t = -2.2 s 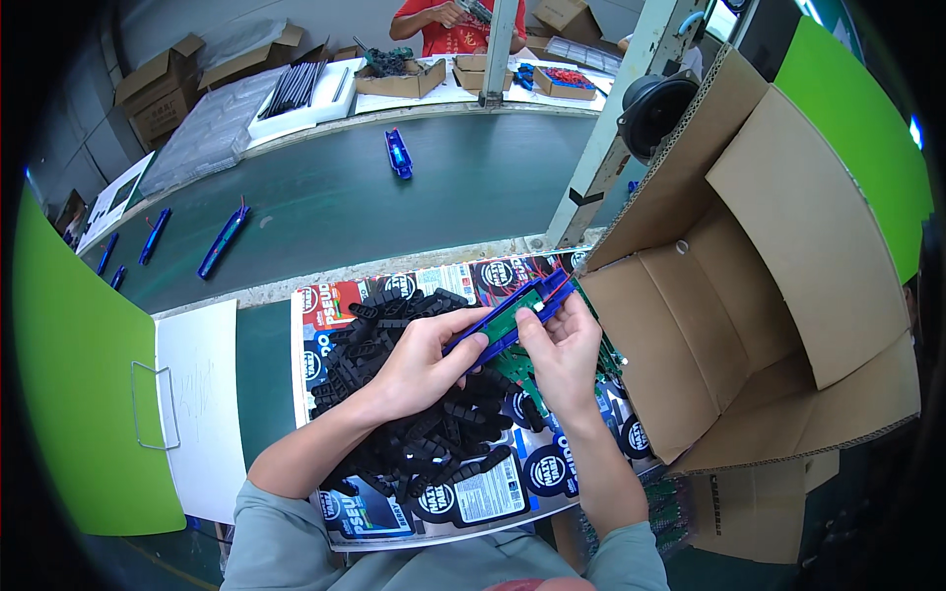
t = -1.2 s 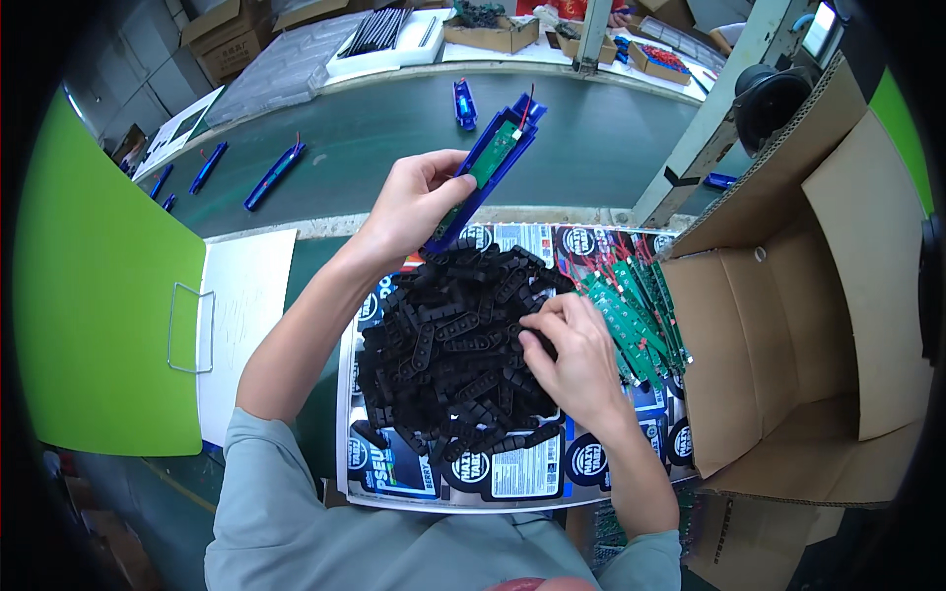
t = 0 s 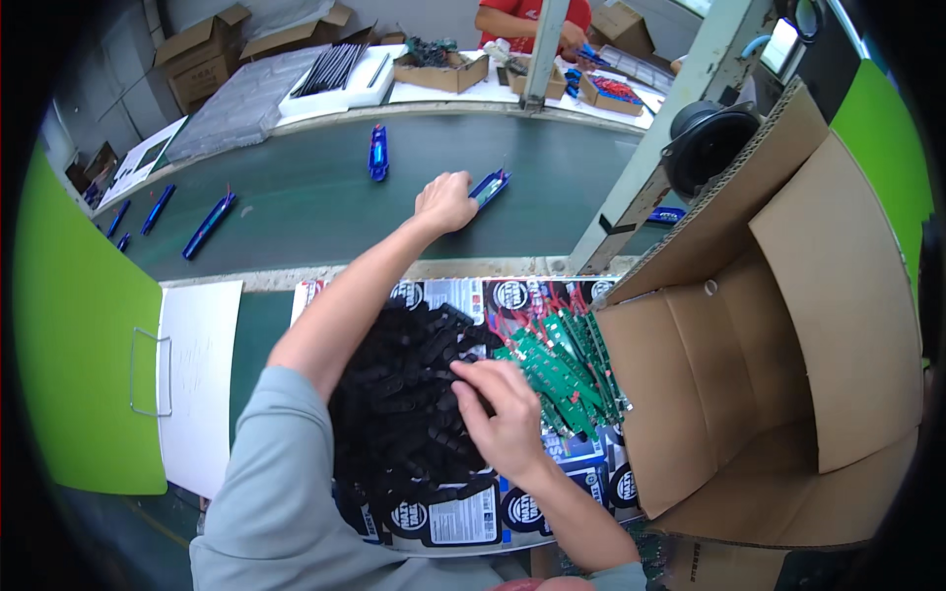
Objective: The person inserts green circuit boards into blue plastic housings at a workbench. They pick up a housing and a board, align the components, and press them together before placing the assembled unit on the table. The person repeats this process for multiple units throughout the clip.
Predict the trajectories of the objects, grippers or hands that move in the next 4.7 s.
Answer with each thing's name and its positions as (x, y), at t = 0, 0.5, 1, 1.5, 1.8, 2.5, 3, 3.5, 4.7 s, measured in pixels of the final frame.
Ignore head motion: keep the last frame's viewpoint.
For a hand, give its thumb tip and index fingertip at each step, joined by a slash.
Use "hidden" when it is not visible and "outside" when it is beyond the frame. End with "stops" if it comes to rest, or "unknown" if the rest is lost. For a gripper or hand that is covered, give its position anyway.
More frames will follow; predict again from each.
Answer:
blue plastic housing: (482, 194) (402, 213) stops
green circuit board: (486, 191) (405, 210) stops
blue plastic housing: (665, 216) (665, 216) (665, 216) (665, 216) (665, 216) (665, 216) (665, 216) (583, 209) (473, 285)
left hand: (470, 202)/(464, 184) (370, 307)/(380, 279) (330, 360)/(334, 306) (311, 492)/(310, 474) (318, 490)/(315, 469) (423, 400)/(436, 375) (472, 337)/(483, 315) (564, 208)/(568, 203) (443, 298)/(459, 275)
right hand: (458, 386)/(460, 368) (478, 382)/(480, 369) (486, 381)/(486, 369) (483, 383)/(484, 369) (485, 381)/(487, 368) (500, 368)/(501, 352) (496, 371)/(500, 358) (475, 383)/(475, 369) (543, 349)/(556, 332)

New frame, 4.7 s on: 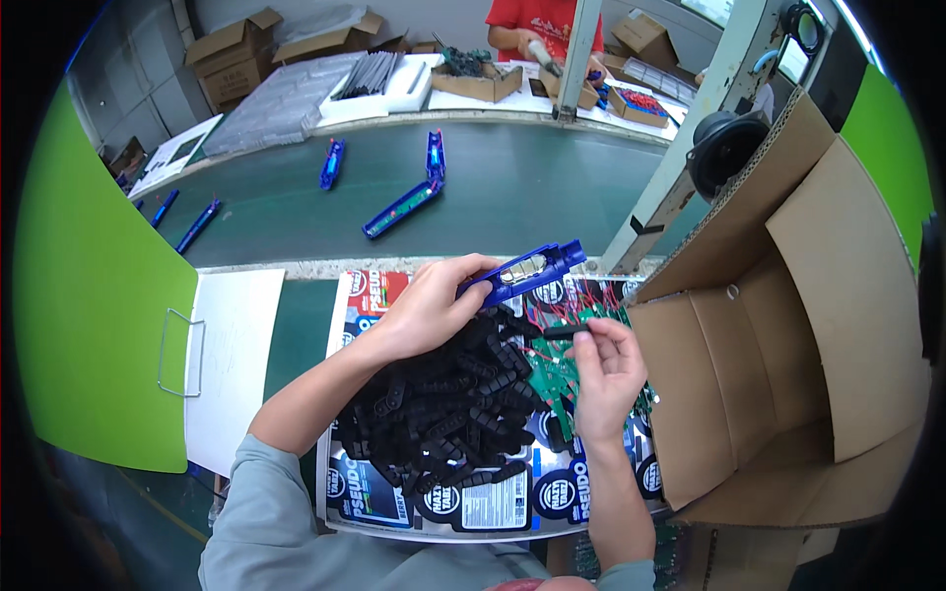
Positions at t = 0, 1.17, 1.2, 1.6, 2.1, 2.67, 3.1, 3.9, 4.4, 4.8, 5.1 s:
blue plastic housing: (514, 275) (521, 310) (517, 306) (514, 301) (515, 306) (501, 311) (516, 308) (515, 321) (521, 327) (519, 330) (529, 345)
black button strip: (562, 331) (539, 311) (535, 307) (532, 304) (534, 306) (538, 308) (537, 308) (559, 310) (565, 317) (564, 321) hidden
left hand: (486, 287)/(500, 266) (507, 320)/(509, 301) (505, 315)/(506, 295) (502, 312)/(503, 294) (505, 314)/(505, 298) (511, 316)/(511, 299) (509, 315)/(507, 301) (528, 320)/(555, 307) (531, 328)/(557, 316) (532, 332)/(559, 318) (535, 340)/(561, 325)
right hand: (577, 338)/(589, 322) (593, 344)/(600, 330) (594, 348)/(597, 337) (581, 379)/(584, 358) (586, 385)/(586, 362) (585, 383)/(582, 359) (602, 364)/(606, 330) (615, 352)/(636, 323) (587, 351)/(607, 324) (583, 347)/(600, 320) (573, 341)/(599, 314)

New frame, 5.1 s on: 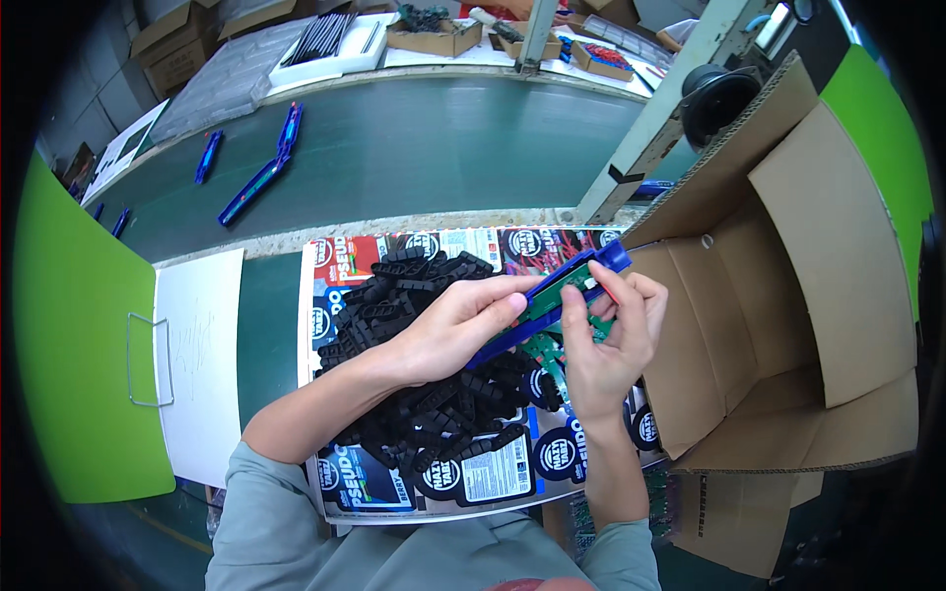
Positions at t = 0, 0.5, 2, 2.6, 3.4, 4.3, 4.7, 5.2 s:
blue plastic housing: (547, 303) (544, 295) (471, 166) (456, 160) (404, 166) stops
green circuit board: (551, 297) (543, 293) (477, 155) (460, 153) (406, 162) stops
blue plastic housing: (650, 189) (650, 189) (650, 189) (650, 189) hidden (492, 233) (519, 281) (530, 306)
black button strip: hidden hidden hidden hidden hidden (539, 289) (548, 302) (530, 308)
left hand: (526, 296)/(549, 279) (521, 311)/(535, 286) (465, 163)/(465, 150) (450, 154)/(450, 143) (570, 184)/(571, 178) (461, 241)/(470, 227) (470, 296)/(485, 275) (499, 322)/(500, 304)
right hand: (564, 295)/(592, 265) (554, 286)/(575, 261) (485, 339)/(481, 302) (494, 324)/(499, 302) (499, 325)/(509, 305) (557, 290)/(567, 274) (564, 305)/(577, 291) (545, 313)/(565, 304)

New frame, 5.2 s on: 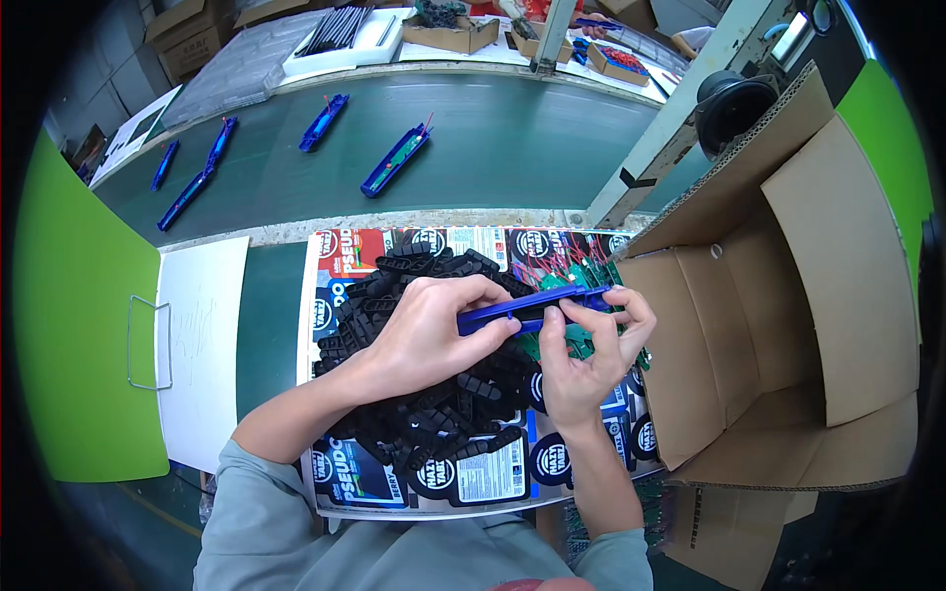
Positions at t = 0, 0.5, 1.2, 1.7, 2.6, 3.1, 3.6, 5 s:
blue plastic housing: (535, 309) (530, 317) (509, 263) (513, 265) (541, 286) (546, 296) (542, 306) (485, 225)
black button strip: (535, 310) (525, 289) (510, 257) (513, 259) (545, 274) (551, 284) hidden hidden
green circuit board: hidden hidden hidden (630, 309) (541, 322) (539, 315) (547, 304) (486, 219)
left hand: (503, 323)/(504, 305) (497, 325)/(494, 310) (486, 277)/(486, 270) (493, 283)/(506, 267) (505, 292)/(533, 274) (511, 306)/(536, 281) (517, 331)/(535, 299) (457, 256)/(474, 222)
right hand: (549, 316)/(571, 308) (546, 310)/(566, 294) (554, 340)/(555, 319) (647, 305)/(668, 296) (586, 318)/(607, 302) (576, 310)/(596, 294) (555, 308)/(598, 284) (524, 313)/(535, 289)

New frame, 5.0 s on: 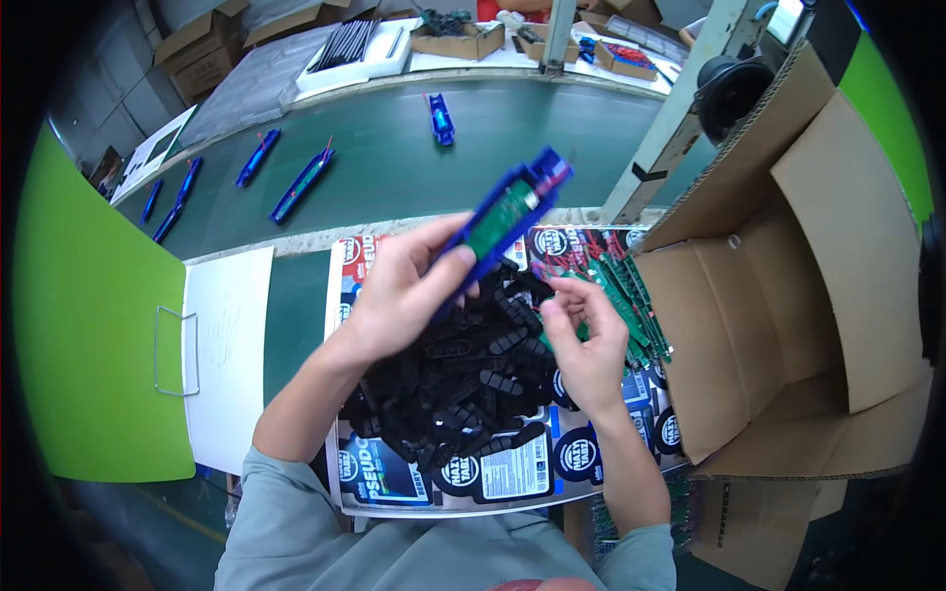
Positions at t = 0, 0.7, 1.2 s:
blue plastic housing: (500, 225) (543, 163) (566, 160)
green circuit board: (500, 219) (547, 159) (567, 156)
left hand: (474, 255)/(488, 222) (528, 168)/(528, 159) (553, 166)/(550, 155)
right hand: (542, 309)/(552, 285) (502, 327)/(507, 305) (496, 334)/(503, 308)

